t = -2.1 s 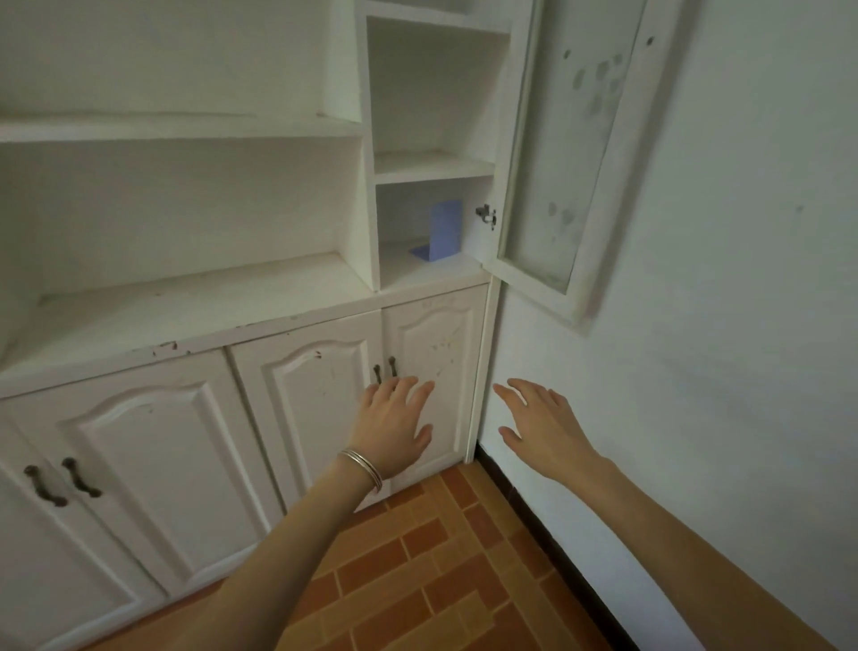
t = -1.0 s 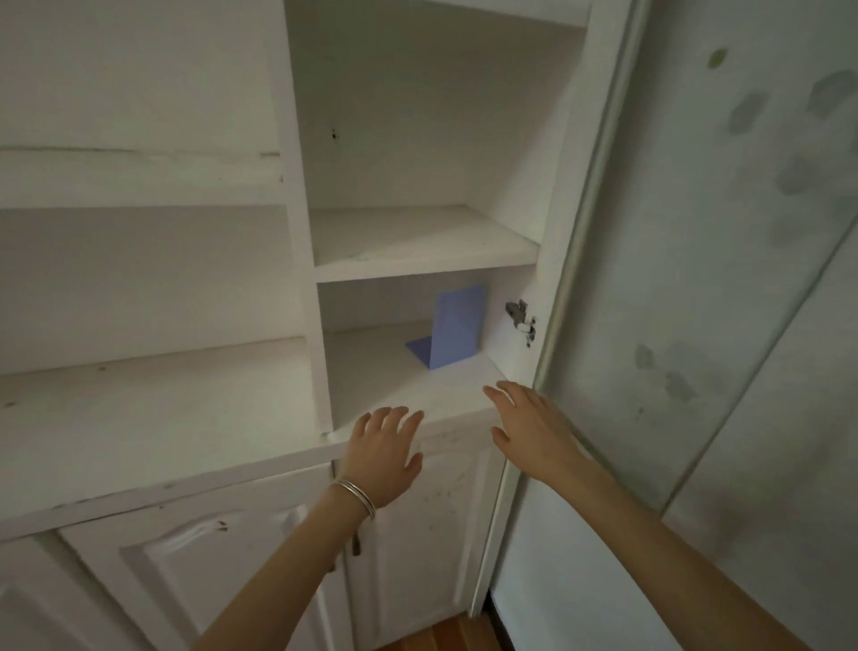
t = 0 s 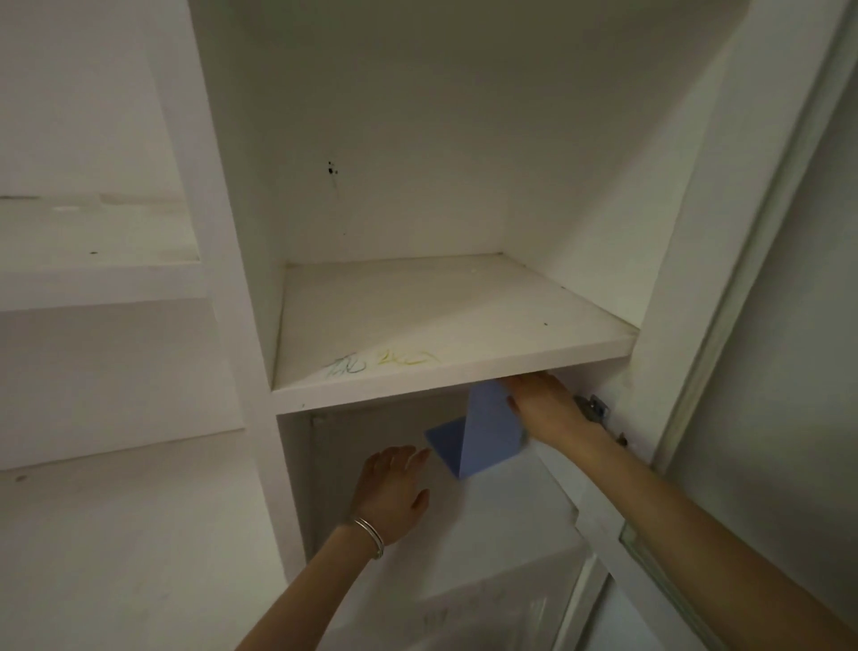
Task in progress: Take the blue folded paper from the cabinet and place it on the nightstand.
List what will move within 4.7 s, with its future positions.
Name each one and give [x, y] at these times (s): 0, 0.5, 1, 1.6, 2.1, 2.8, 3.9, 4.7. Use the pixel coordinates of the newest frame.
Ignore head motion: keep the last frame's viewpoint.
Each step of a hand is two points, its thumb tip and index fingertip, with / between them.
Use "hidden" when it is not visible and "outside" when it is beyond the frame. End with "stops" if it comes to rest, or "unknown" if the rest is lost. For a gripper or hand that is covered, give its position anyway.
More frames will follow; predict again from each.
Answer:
blue L-shaped folded sheet: [484, 434] [481, 478] [470, 610] outside hidden hidden hidden hidden
left hand: [422, 499]/[421, 473] [412, 518]/[412, 475] outside/[392, 591] unknown
right hand: [509, 388]/[504, 386] [533, 421]/[528, 422] [520, 491]/[516, 494] outside unknown

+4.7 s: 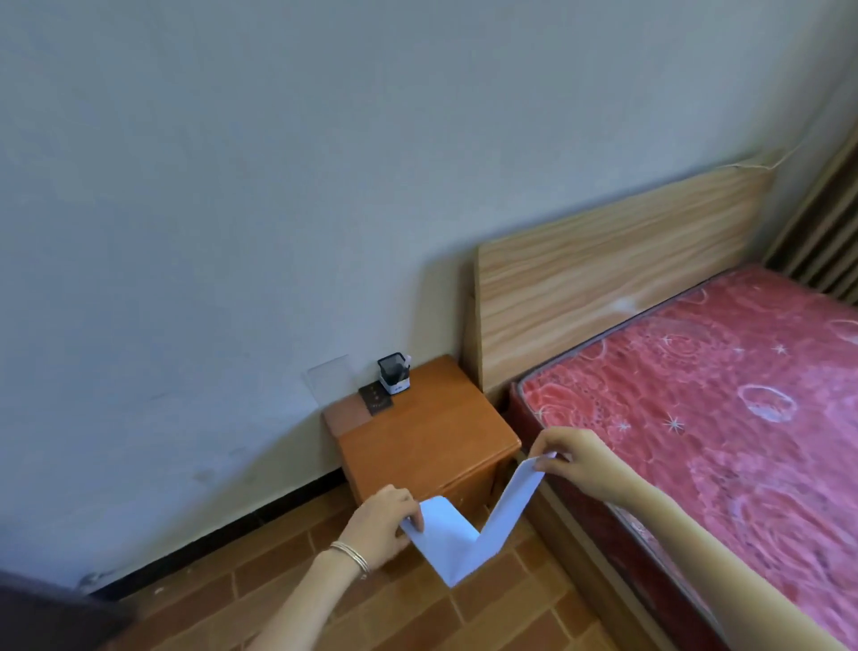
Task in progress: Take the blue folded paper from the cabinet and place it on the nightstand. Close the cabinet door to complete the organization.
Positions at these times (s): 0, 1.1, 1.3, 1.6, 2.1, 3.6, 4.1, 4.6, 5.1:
blue L-shaped folded sheet: [475, 540] [430, 345] [422, 335] [439, 347] [424, 349] [428, 361] [428, 361] [428, 361] hidden
left hand: [404, 525]/[417, 527] [397, 380]/[386, 362] [398, 374]/[387, 360] [405, 372]/[393, 360] [402, 375]/[390, 362] [409, 284]/[400, 274] [414, 293]/[415, 289] [549, 342]/[564, 334] outside
right hand: [536, 462]/[534, 462] [450, 331]/[444, 335] [450, 333]/[444, 335] [449, 329]/[446, 334] [440, 341]/[434, 348] [446, 283]/[436, 258] [461, 298]/[463, 275] [607, 368]/[639, 335] outside

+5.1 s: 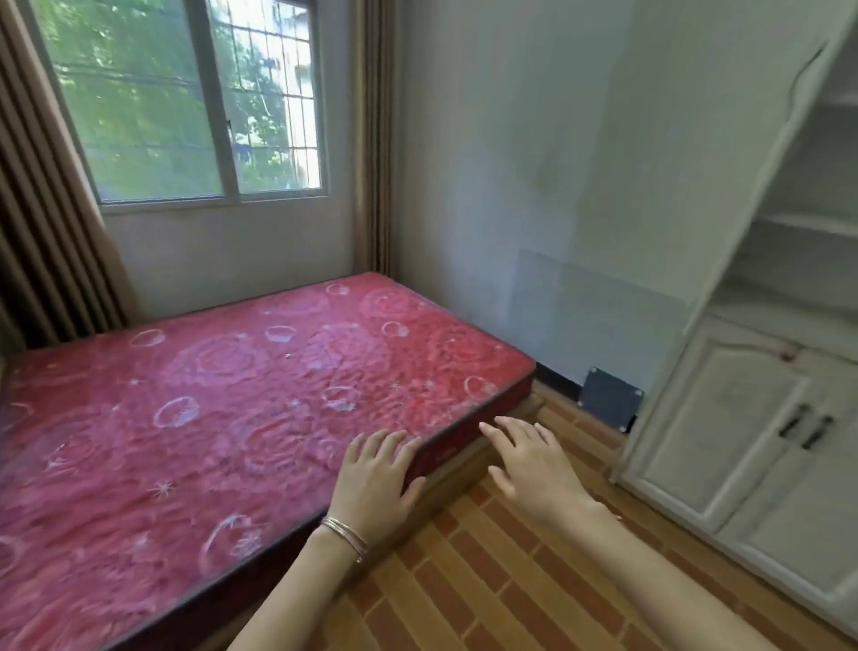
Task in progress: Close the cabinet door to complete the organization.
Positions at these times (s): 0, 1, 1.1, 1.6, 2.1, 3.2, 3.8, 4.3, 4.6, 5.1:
white glass cabinet door with red marking and stickers: [791, 114] [791, 114] [791, 114] [791, 114] [791, 114] [741, 121] [840, 124] outside outside outside
left hand: [421, 478]/[414, 453] [602, 351]/[606, 328] [596, 332]/[602, 314] [613, 307]/[617, 296] [649, 253]/[652, 244] [687, 242]/[695, 235] [776, 257]/[787, 252] [810, 261]/[813, 256] [810, 262]/[814, 257] [811, 270]/[825, 259]
right hand: [487, 460]/[481, 416] [685, 343]/[690, 313] [684, 324]/[690, 297] [683, 296]/[691, 273] [713, 241]/[718, 220] [739, 231]/[757, 223] [851, 240]/outside outside outside outside

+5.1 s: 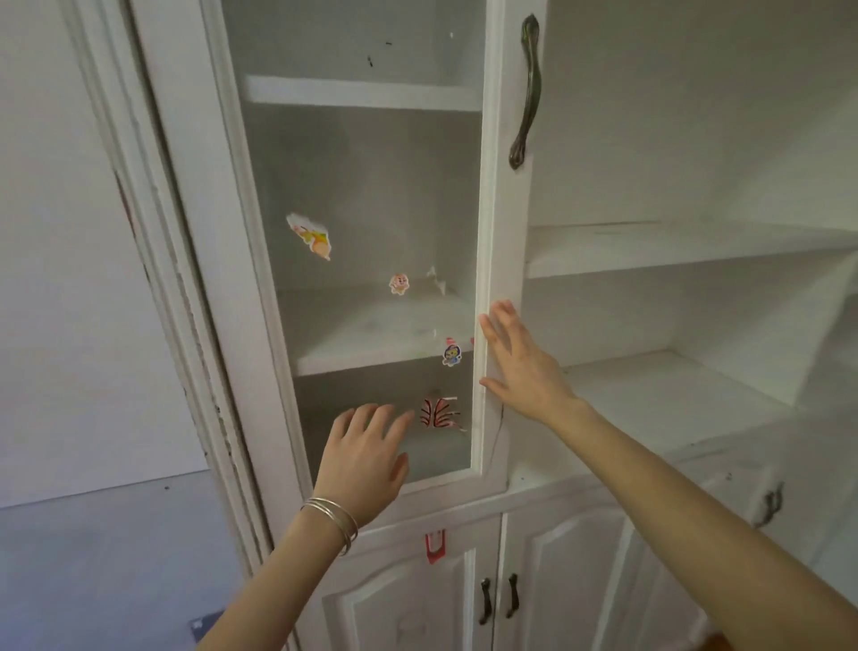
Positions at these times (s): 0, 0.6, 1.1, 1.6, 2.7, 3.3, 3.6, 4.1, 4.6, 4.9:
white glass cabinet door with red marking and stickers: [371, 215] [451, 295] hidden hidden hidden hidden hidden hidden hidden hidden
left hand: [398, 468]/[402, 428] [678, 532]/[668, 499] outside outside outside outside outside outside outside [857, 355]/[841, 330]
right hand: [480, 385]/[487, 317] [804, 556]/[804, 506] outside outside outside outside outside outside outside outside

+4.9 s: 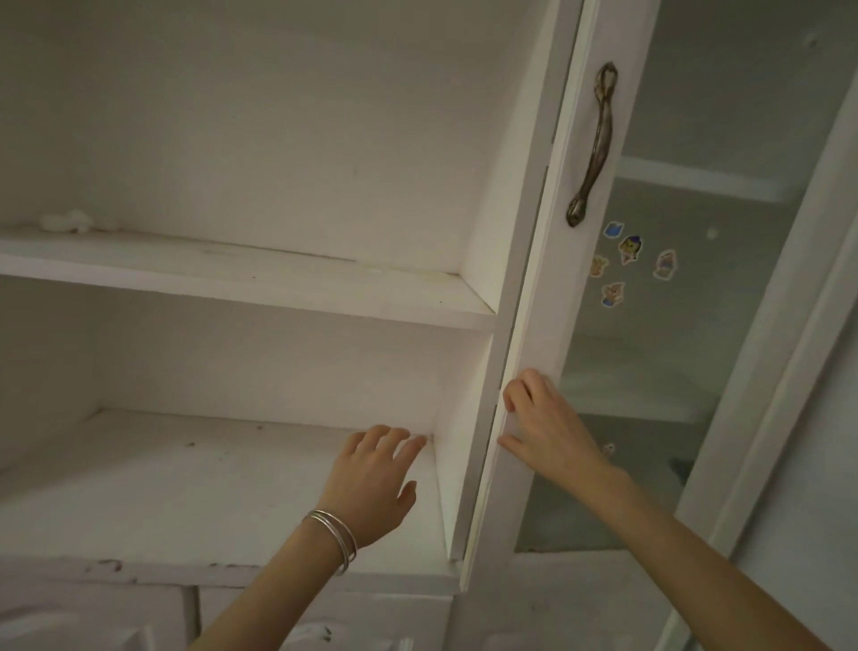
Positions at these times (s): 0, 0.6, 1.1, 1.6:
white glass cabinet door with cartoon sticker cluster: [677, 255] [673, 274] [659, 270] [663, 274]
left hand: [408, 495]/[416, 451] [422, 485]/[434, 441] [399, 465]/[412, 422] [408, 461]/[421, 419]
right hand: [493, 435]/[509, 409] [493, 383]/[525, 330] [474, 364]/[523, 312] [477, 358]/[512, 307]

